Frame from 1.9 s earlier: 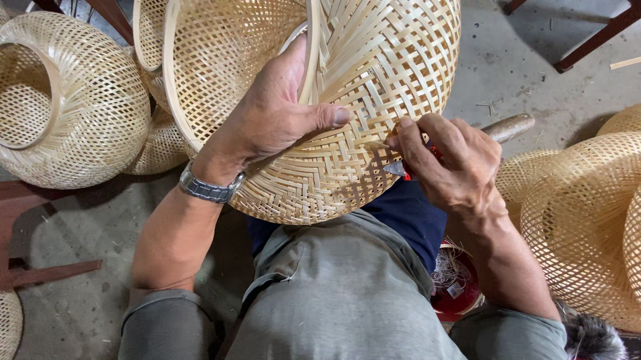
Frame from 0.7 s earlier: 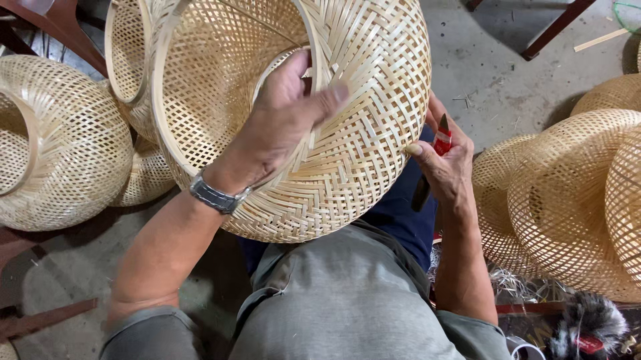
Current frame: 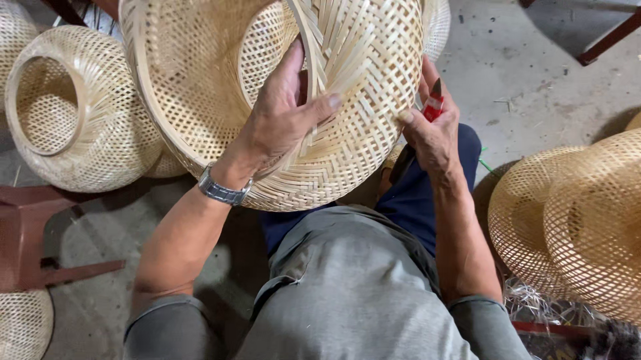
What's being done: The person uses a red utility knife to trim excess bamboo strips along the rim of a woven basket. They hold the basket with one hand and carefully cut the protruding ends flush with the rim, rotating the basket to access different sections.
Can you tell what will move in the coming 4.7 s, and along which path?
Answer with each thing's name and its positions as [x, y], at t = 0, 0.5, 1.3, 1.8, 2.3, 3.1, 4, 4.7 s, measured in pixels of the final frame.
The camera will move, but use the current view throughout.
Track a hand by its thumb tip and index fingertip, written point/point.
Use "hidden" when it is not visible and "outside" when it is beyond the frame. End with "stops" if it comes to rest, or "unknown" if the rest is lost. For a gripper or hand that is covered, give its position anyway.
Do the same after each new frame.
woven bamboo basket: [272, 65] [259, 61] [251, 59] [249, 62] [247, 61] [269, 78] [305, 78] [267, 65]
knife with red-wrapped blade: [425, 122] [418, 109] [411, 134] [410, 140] [406, 141] [456, 181] [444, 190] [418, 154]
left hand: [345, 98]/[329, 24] [326, 88]/[322, 36] [327, 80]/[318, 42] [325, 83]/[318, 45] [324, 85]/[319, 50] [369, 125]/[371, 89] [329, 57]/[378, 61] [291, 50]/[334, 36]
right hand: [399, 112]/[423, 52] [394, 97]/[406, 32] [366, 111]/[381, 83] [366, 118]/[375, 83] [363, 120]/[375, 84] [461, 149]/[443, 136] [470, 152]/[448, 138] [429, 119]/[408, 99]

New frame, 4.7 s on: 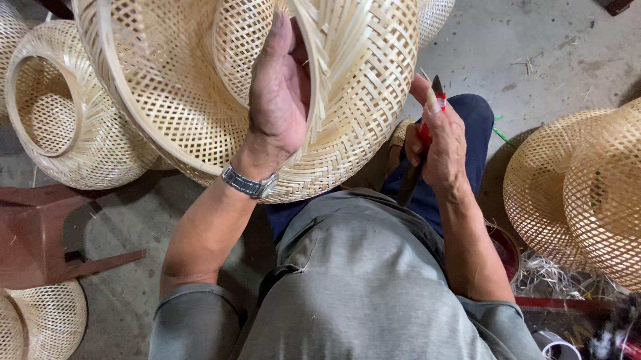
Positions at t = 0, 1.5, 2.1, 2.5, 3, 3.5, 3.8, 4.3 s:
woven bamboo basket: [250, 52] [230, 64] [238, 58] [237, 59] [237, 60] [234, 62] [240, 64] [252, 61]
knife with red-wrapped blade: [423, 138] [446, 162] [468, 170] [479, 161] [486, 158] [484, 161] [493, 166] [477, 152]
left hand: [274, 34]/[324, 12] [325, 122]/[311, 92] [369, 128]/[362, 97] [377, 134]/[374, 100] [379, 137]/[373, 109] [375, 142]/[372, 114] [394, 148]/[390, 122] [367, 132]/[369, 99]
right hand: [434, 100]/[411, 77] [455, 136]/[441, 111] [411, 160]/[426, 121] [406, 142]/[420, 97] [402, 149]/[412, 98] [402, 160]/[405, 108] [406, 163]/[410, 114] [412, 148]/[440, 83]

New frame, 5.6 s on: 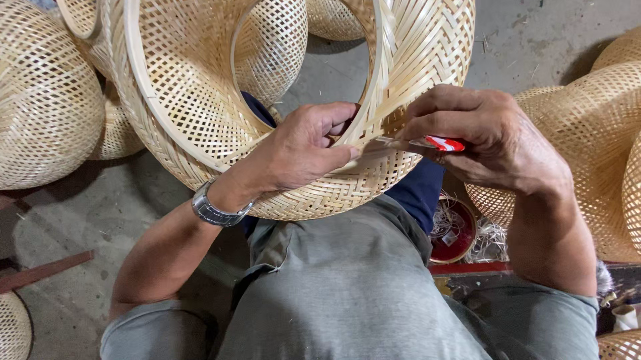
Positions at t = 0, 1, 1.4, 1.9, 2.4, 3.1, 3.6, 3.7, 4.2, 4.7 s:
knife with red-wrapped blade: [456, 146] [447, 154] [437, 153] [432, 150] [458, 137] [439, 143] [432, 152] [433, 152] [435, 153] [430, 159]
left hand: [362, 150]/[379, 128] [360, 153]/[370, 140] [360, 152]/[373, 138] [362, 152]/[374, 137] [358, 153]/[372, 145] [360, 156]/[374, 137] [364, 149]/[373, 134] [365, 148]/[375, 128] [368, 154]/[366, 143] [372, 155]/[368, 142]
right hand: [418, 152]/[402, 135] [401, 152]/[394, 134] [405, 154]/[388, 128] [401, 153]/[381, 129] [394, 140]/[386, 137] [391, 152]/[375, 137] [395, 158]/[386, 137] [396, 161]/[388, 137] [402, 159]/[394, 131] [399, 159]/[385, 133]

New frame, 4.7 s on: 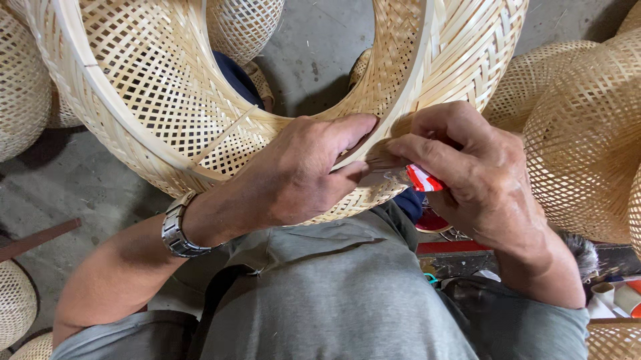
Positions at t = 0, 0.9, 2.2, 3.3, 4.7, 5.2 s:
knife with red-wrapped blade: [446, 176] [457, 186] [456, 193] [443, 186] [440, 183] [446, 199]
left hand: [373, 170]/[369, 152] [367, 167]/[377, 146] [394, 143]/[380, 147] [386, 138]/[392, 126] [376, 145]/[388, 130] [380, 147]/[393, 133]
right hand: [406, 170]/[391, 142] [408, 162]/[408, 140] [407, 175]/[442, 120] [403, 155]/[433, 118] [404, 160]/[398, 135] [400, 174]/[405, 137]

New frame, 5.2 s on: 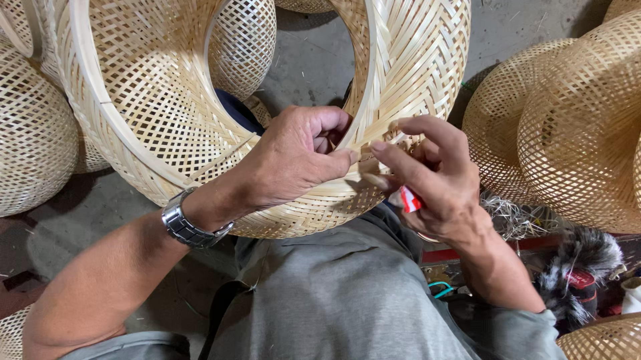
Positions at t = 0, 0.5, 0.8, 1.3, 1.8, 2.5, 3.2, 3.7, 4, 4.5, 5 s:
woven bamboo basket: [260, 65] [261, 67] [262, 66] [262, 66] [262, 67] [256, 67] [260, 65] [258, 63] [259, 65] [232, 18] [233, 36]
knife with red-wrapped blade: [423, 196] [427, 165] [434, 163] [431, 159] [434, 149] [446, 187] [438, 189] [436, 191] [481, 148] [468, 102] [466, 87]
left hand: [356, 155]/[367, 141] [358, 166]/[372, 143] [367, 170]/[380, 144] [366, 169]/[376, 150] [361, 169]/[367, 159] [359, 166]/[373, 142] [355, 159]/[364, 139] [363, 160]/[374, 119] [355, 159]/[361, 120] [362, 120]/[354, 88] [331, 155]/[326, 92]
right hand: [380, 178]/[377, 143] [388, 168]/[386, 136] [388, 168]/[387, 146] [382, 156]/[381, 144] [382, 152]/[387, 138] [385, 197]/[378, 150] [388, 197]/[373, 153] [381, 198]/[371, 158] [433, 139]/[483, 83] [433, 106]/outside [425, 99]/outside

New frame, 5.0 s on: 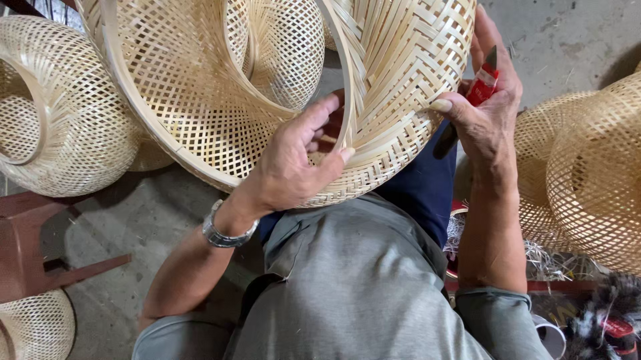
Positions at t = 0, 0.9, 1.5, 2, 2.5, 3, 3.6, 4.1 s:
woven bamboo basket: [278, 48] [263, 39] [258, 33] [242, 35] [241, 37] [233, 38] [238, 39] [233, 43]
knife with red-wrapped blade: [473, 100] [472, 106] [476, 159] [477, 163] [466, 156] [473, 135] [481, 178] [477, 180]
left hand: [351, 151]/[351, 97] [346, 168]/[351, 116] [369, 88]/[364, 50] [367, 95]/[360, 52] [370, 98]/[361, 63] [362, 96]/[347, 55] [379, 108]/[346, 41] [373, 108]/[345, 49]
right hand: [436, 107]/[476, 10] [438, 115]/[483, 21] [443, 139]/[460, 88] [408, 137]/[451, 72] [402, 133]/[408, 95] [459, 122]/[474, 88] [403, 148]/[452, 82] [404, 147]/[412, 91]

